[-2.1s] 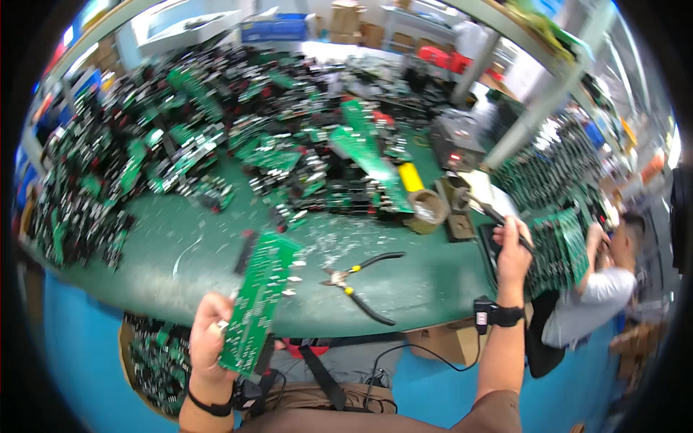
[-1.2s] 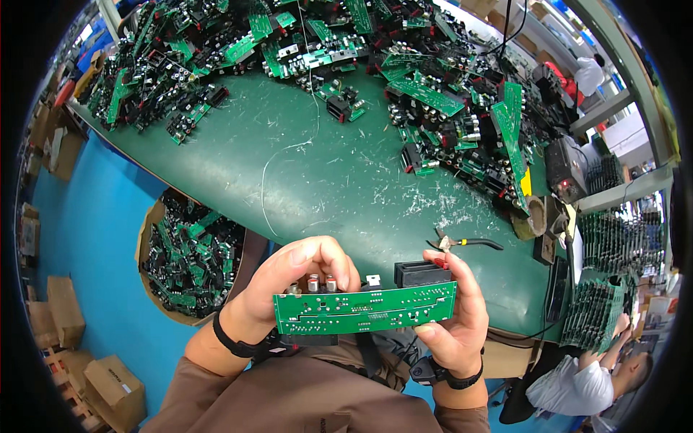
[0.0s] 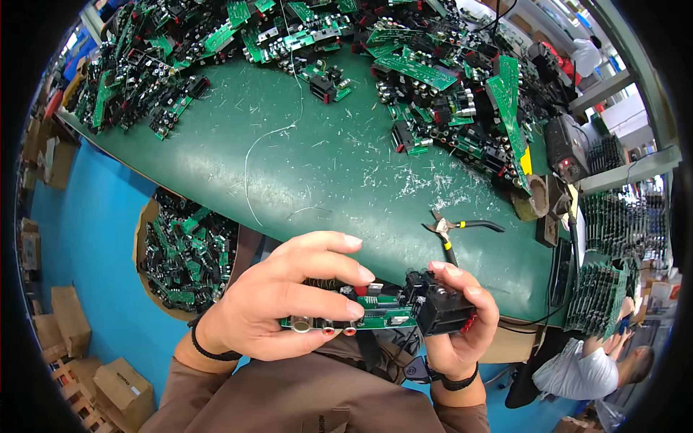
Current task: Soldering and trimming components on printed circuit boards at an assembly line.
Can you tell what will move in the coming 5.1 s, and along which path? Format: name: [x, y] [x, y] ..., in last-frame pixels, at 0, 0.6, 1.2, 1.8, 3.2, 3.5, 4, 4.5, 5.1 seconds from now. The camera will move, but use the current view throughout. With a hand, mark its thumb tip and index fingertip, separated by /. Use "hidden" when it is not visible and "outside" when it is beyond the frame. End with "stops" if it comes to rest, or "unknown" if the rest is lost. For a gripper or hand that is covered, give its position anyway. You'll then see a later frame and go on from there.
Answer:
green circuit board with jacks: [374, 310] [372, 307] [375, 297] [376, 295] [141, 237] hidden hidden hidden hidden
green circuit board with jacks: [179, 106] [179, 106] [179, 106] [179, 106] [179, 106] [179, 106] [179, 106] [172, 136] [290, 222]
left hand: [330, 332]/[350, 311] [329, 326]/[346, 310] [312, 289]/[331, 242] [289, 265]/[329, 241] [131, 250]/[141, 243] [182, 227]/[195, 226] [166, 132]/[143, 119] [157, 152]/[164, 139] [238, 265]/[311, 203]
right hand: [415, 316]/[463, 288] [412, 319]/[463, 289] [418, 324]/[470, 253] [444, 332]/[459, 256] [362, 247]/[358, 221] [360, 247]/[357, 224] [355, 261]/[351, 243] [363, 273]/[363, 249] [463, 279]/[482, 230]

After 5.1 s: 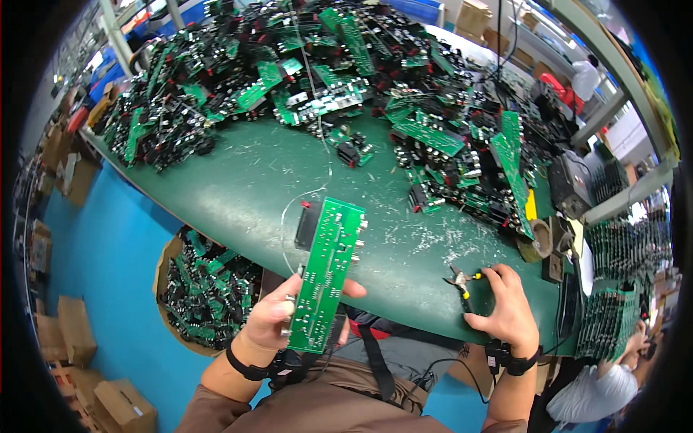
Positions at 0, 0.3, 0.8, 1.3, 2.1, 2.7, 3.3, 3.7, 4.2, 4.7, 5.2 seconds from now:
green circuit board with jacks: [326, 274] [328, 277] [326, 270] [303, 265] [324, 261] [357, 276] [361, 272] [340, 244] [337, 263] [345, 288] [351, 292]
black and yellow cutting pliers: [466, 285] [473, 281] [489, 264] [515, 282] [416, 334] [401, 335] [402, 331] [415, 312] [433, 314] [416, 317] [416, 321]
left hand: [285, 308]/[342, 258] [287, 314]/[346, 260] [296, 318]/[342, 249] [297, 325]/[324, 231] [310, 311]/[330, 238] [330, 294]/[363, 277] [347, 288]/[366, 275] [352, 284]/[338, 236] [348, 323]/[348, 250] [347, 358]/[370, 284] [349, 364]/[367, 291]
right hand: [472, 318]/[488, 274] [482, 311]/[494, 272] [489, 291]/[513, 254] [511, 297]/[510, 269] [427, 338]/[423, 309] [425, 332]/[413, 315] [421, 333]/[411, 314] [410, 329]/[415, 298] [426, 332]/[440, 290] [431, 331]/[433, 293] [434, 335]/[431, 298]

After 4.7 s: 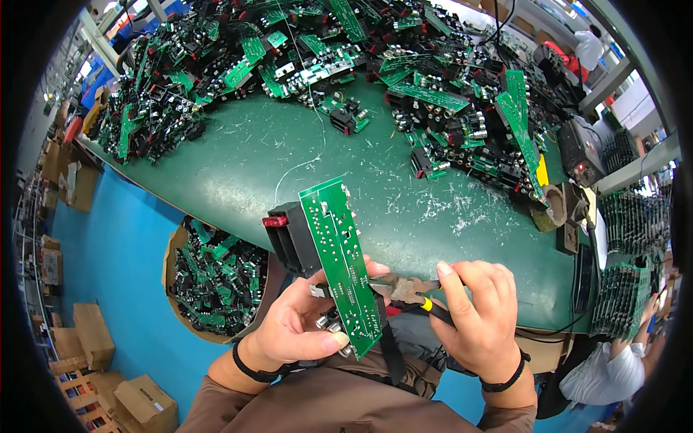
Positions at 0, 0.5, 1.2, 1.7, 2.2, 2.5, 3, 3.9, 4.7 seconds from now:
green circuit board with jacks: [340, 266] [346, 270] [351, 273] [357, 274] [357, 274] [362, 284] [367, 293] [370, 274] [411, 260]
black and yellow cutting pliers: [422, 296] [421, 300] [425, 300] [423, 303] [427, 301] [434, 293] [437, 296] [460, 238] [460, 238]
left hand: [344, 345]/[369, 260] [347, 351]/[366, 268] [350, 349]/[367, 269] [347, 344]/[364, 268] [347, 332]/[376, 273] [339, 340]/[386, 285] [347, 346]/[396, 298] [389, 337]/[404, 256] [308, 261]/[298, 246]
right hand: [440, 310]/[441, 268] [444, 313]/[439, 274] [439, 314]/[442, 271] [437, 323]/[435, 280] [428, 323]/[442, 272] [432, 316]/[447, 269] [434, 316]/[453, 270] [394, 355]/[434, 287] [499, 285]/[529, 242]

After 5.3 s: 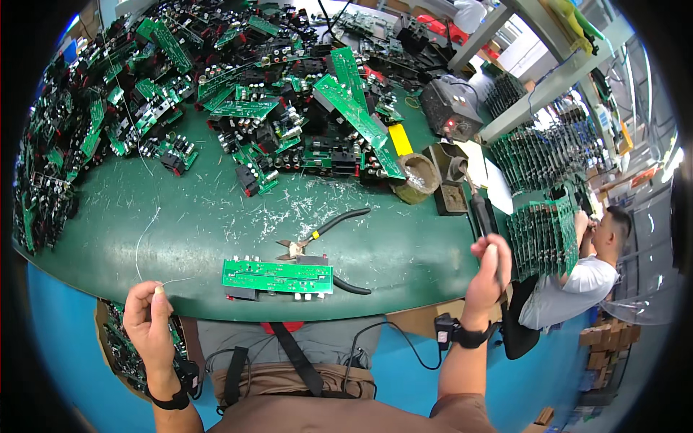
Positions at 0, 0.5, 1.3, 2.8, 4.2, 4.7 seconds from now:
green circuit board with jacks: [278, 277] [288, 275] [284, 285] [264, 281] [255, 315] [249, 311]
soldering iron with black handle: [482, 222] [441, 235] [291, 331] [320, 315] [291, 383] [309, 376]
thin silver solder wire: [143, 236] [149, 241] [142, 252] hidden [142, 256] [142, 256]
left hand: [158, 295]/[159, 289] [199, 293]/[205, 298] [202, 293]/[202, 301] [205, 293]/[177, 246] [238, 347]/[205, 295] [238, 342]/[201, 291]
right hand: [490, 248]/[488, 237] [474, 293]/[474, 270] [349, 384]/[376, 357] [363, 382]/[378, 367] [361, 416]/[369, 407] [377, 420]/[380, 401]

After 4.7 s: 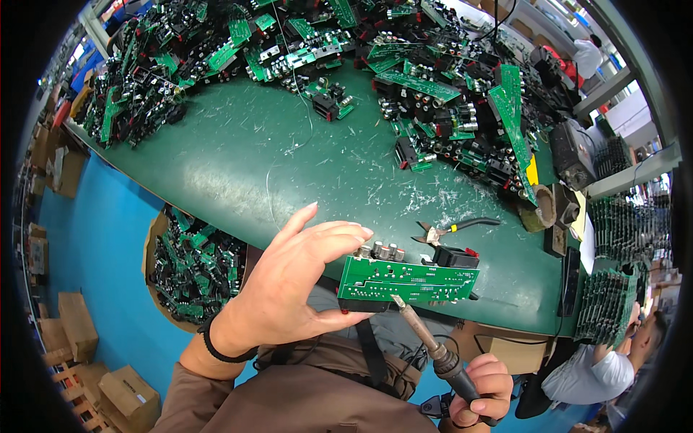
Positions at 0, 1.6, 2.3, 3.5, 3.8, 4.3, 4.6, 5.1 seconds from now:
green circuit board with jacks: [408, 280] [319, 251] [260, 247] hidden hidden hidden hidden hidden
black and yellow cutting pliers: [443, 233] [443, 233] [454, 242] [450, 251] [444, 256] [420, 268] [407, 274] [388, 273]
soldering iron with black handle: [446, 360] [584, 239] stops
long green circuit board: [224, 55] [224, 55] [224, 55] [224, 55] [224, 55] [245, 38] [248, 39] [261, 71]
left hand: [365, 307]/[367, 243] [265, 299]/[232, 194] [228, 291]/[196, 205] [130, 259]/[132, 267] [119, 218]/[120, 215] [236, 69]/[222, 43] [234, 77]/[224, 46] [234, 101]/[225, 66]
right hand: [456, 420]/[470, 401] [453, 289]/[479, 229] [466, 273]/[478, 239] [447, 276]/[445, 242] [439, 284]/[442, 245] [407, 295]/[425, 258] [396, 298]/[415, 260] [385, 296]/[404, 258]

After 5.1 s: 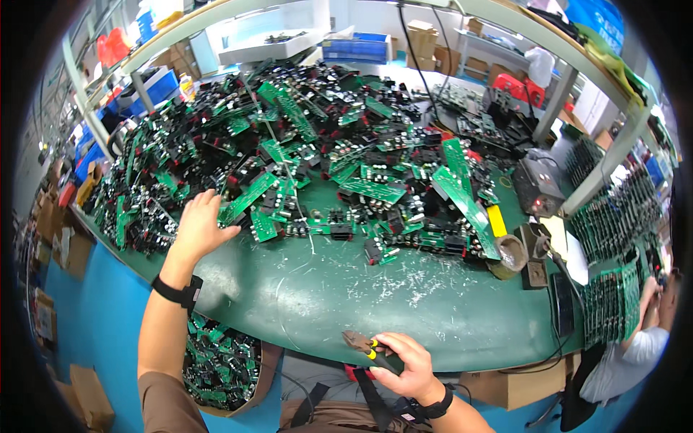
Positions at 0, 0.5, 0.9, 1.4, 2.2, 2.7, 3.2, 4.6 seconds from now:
black and yellow cutting pliers: [372, 349] [373, 345] [370, 345] [429, 306] [440, 326] [422, 347] [412, 361] [393, 340]
green circuit board with jacks: [371, 191] [386, 194] [364, 261] [365, 264] [359, 335] [341, 358] [335, 346] [344, 336]
left hand: [231, 226]/[218, 196] [369, 210]/[397, 181] [347, 267]/[383, 256] [349, 320]/[391, 315] [339, 376]/[347, 306] [343, 391]/[358, 330] [342, 381]/[348, 336] [354, 360]/[347, 322]
right hand: [371, 366]/[380, 335] [373, 366]/[382, 333] [374, 366]/[381, 334] [399, 341]/[411, 305] [416, 375]/[412, 327] [400, 391]/[397, 346] [393, 399]/[396, 352] [389, 362]/[402, 323]

